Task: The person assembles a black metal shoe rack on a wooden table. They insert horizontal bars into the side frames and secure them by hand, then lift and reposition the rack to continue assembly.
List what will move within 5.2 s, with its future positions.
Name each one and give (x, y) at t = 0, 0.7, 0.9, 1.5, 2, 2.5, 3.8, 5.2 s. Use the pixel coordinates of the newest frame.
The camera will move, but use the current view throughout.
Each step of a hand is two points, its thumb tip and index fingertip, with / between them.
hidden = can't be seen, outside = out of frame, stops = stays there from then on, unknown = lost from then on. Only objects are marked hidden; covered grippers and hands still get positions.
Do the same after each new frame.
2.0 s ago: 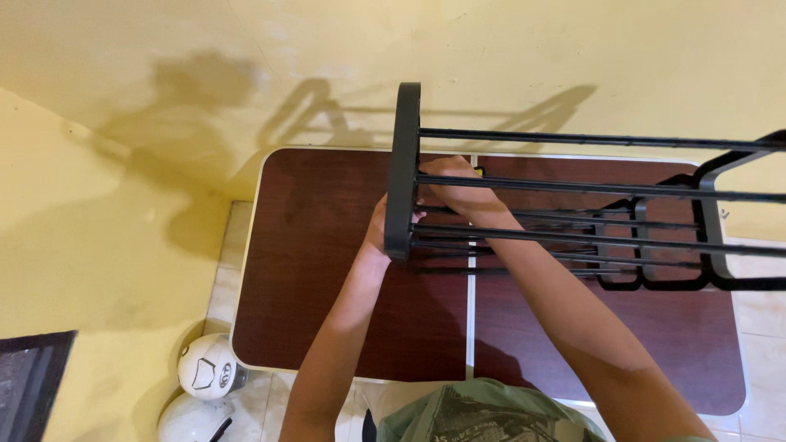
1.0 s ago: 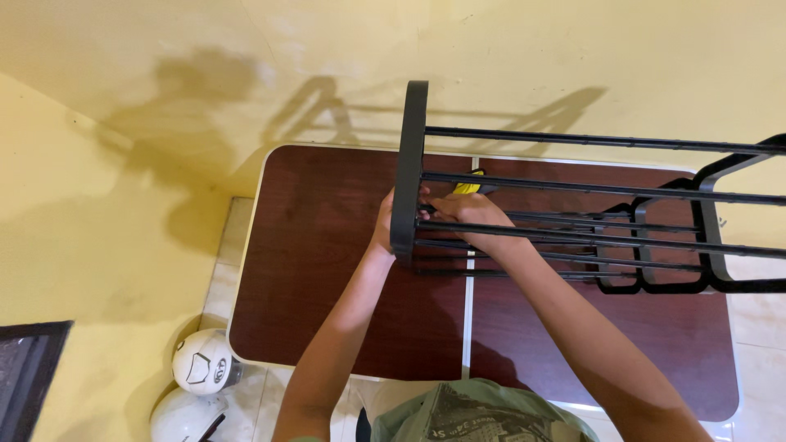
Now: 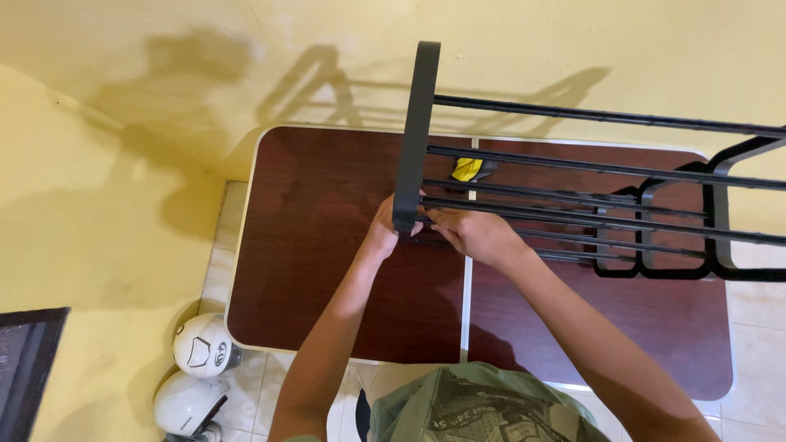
left hand: (417, 211)/(420, 200) (415, 204)/(415, 218) (412, 202)/(417, 213) (415, 204)/(432, 196) (409, 198)/(417, 196) (406, 196)/(415, 195) (412, 204)/(418, 203) (416, 216)/(421, 206)

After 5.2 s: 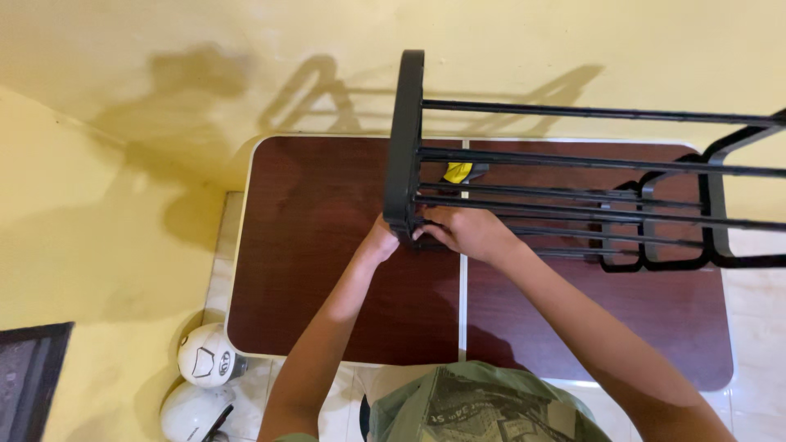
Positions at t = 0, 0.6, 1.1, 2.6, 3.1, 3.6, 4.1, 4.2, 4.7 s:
black metal shoe rack: (585, 187) (593, 185) (600, 184) (592, 187) (600, 191) (598, 185) (600, 187) (591, 184) (538, 179)
left hand: (410, 217)/(414, 207) (424, 189)/(427, 186) (434, 201)/(435, 168) (431, 156)/(431, 160) (433, 157)/(432, 158) (435, 154)/(434, 154) (435, 155)/(437, 154) (426, 154)/(429, 148) (388, 164)/(390, 154)
right hand: (426, 231)/(423, 215) (448, 187)/(448, 176) (452, 190)/(455, 185) (435, 152)/(436, 142) (449, 149)/(440, 135) (456, 153)/(452, 147) (451, 154)/(449, 129) (470, 159)/(466, 131) (565, 231)/(574, 223)

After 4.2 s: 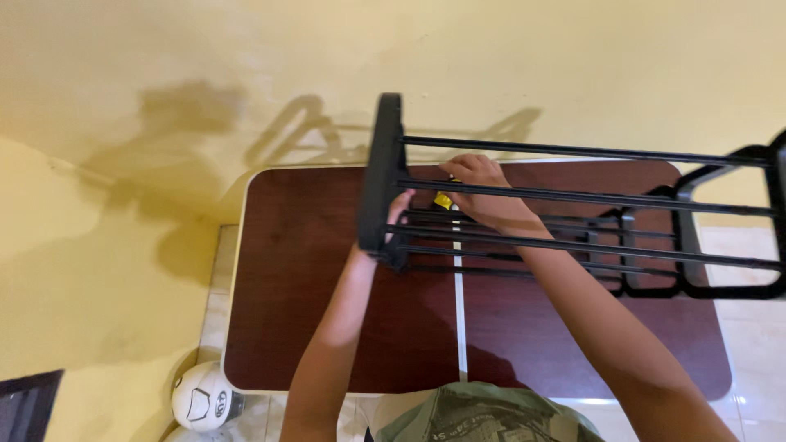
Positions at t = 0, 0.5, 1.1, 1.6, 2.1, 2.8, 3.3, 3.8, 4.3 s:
black metal shoe rack: (567, 211) (518, 209) (509, 214) (510, 205) (512, 201) (516, 212) (480, 207) (482, 227) (483, 224)
left hand: (409, 191)/(412, 184) (374, 201)/(375, 192) (340, 243)/(354, 223) (332, 272)/(341, 252) (371, 280)/(359, 264) (372, 287)/(367, 277) (369, 295)/(362, 279) (368, 286)/(357, 267) (366, 289)/(352, 270)
right hand: (452, 194)/(445, 168) (548, 259)/(555, 250) (638, 291)/(654, 260) (546, 310)/(551, 295) (387, 280)/(377, 259) (386, 280)/(378, 266) (378, 291)/(370, 278) (377, 278)/(369, 268) (376, 278)/(373, 268)

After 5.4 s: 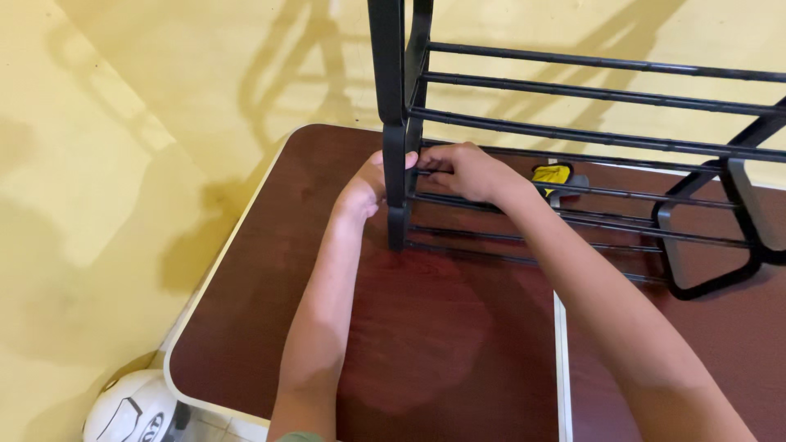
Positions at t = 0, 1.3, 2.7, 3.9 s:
right hand: (432, 181)/(422, 170) (433, 151)/(416, 134) (421, 216)/(410, 190) (418, 205)/(415, 194)

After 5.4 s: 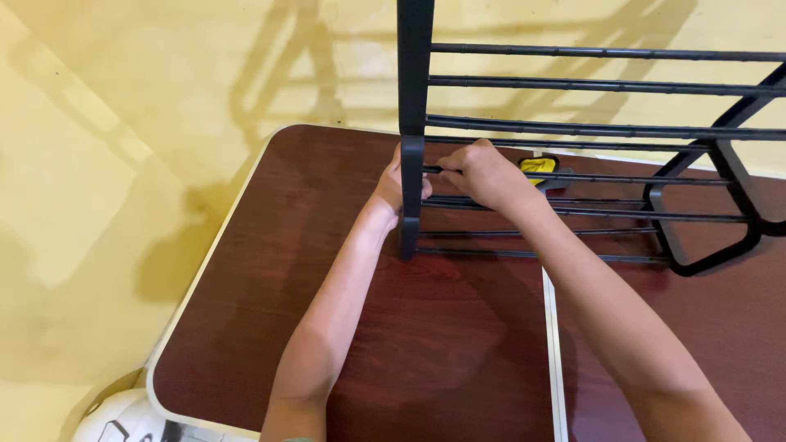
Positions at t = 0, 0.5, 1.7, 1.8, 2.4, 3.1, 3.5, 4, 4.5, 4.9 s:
black metal shoe rack: (596, 133) (589, 134) (595, 120) (594, 120) (586, 120) (581, 121) (573, 119) (580, 127) (582, 129) (578, 136)
left hand: (419, 163)/(418, 145) (417, 171)/(415, 163) (422, 158)/(415, 156) (420, 158)/(418, 149) (409, 151)/(408, 150) (389, 142)/(403, 142) (415, 234)/(395, 190) (418, 229)/(402, 197) (420, 232)/(402, 193) (424, 238)/(402, 194)
right hand: (441, 177)/(439, 164) (444, 175)/(446, 164) (449, 171)/(444, 164) (449, 164)/(445, 158) (443, 140)/(438, 133) (444, 144)/(441, 133) (446, 183)/(437, 160) (434, 213)/(431, 202) (434, 213)/(429, 203) (465, 193)/(462, 173)

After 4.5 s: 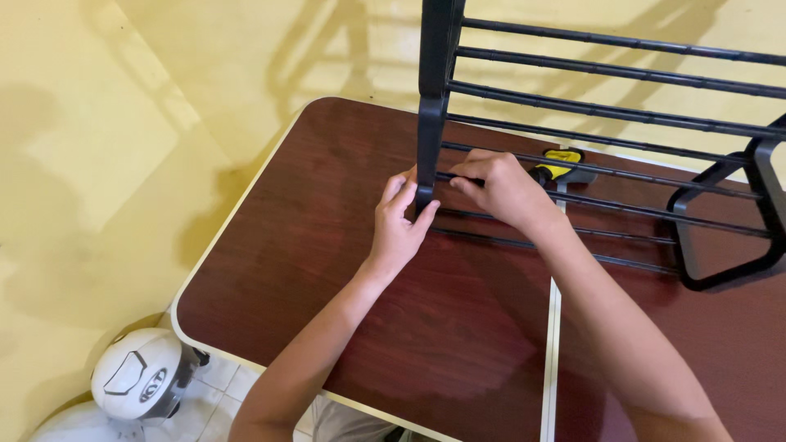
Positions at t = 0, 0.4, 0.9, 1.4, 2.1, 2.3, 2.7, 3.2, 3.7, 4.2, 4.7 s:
black metal shoe rack: (612, 110) (608, 118) (623, 121) (612, 133) (597, 159) (595, 159) (594, 161) (584, 163) (578, 137) (586, 143) (581, 144)
left hand: (437, 202)/(424, 161) (440, 209)/(424, 163) (443, 238)/(439, 210) (430, 229)/(427, 211) (428, 228)/(426, 207) (427, 228)/(424, 206) (424, 228)/(423, 208) (427, 231)/(425, 207) (423, 232)/(419, 213) stops
right hand: (453, 184)/(450, 174) (486, 167)/(485, 147) (493, 237)/(488, 225) (481, 244)/(474, 225) (489, 240)/(477, 227) (489, 240)/(478, 229) (492, 239)/(480, 225) (491, 238)/(480, 226) (478, 235)/(475, 219) (441, 221)/(432, 204) (446, 218)/(430, 194)

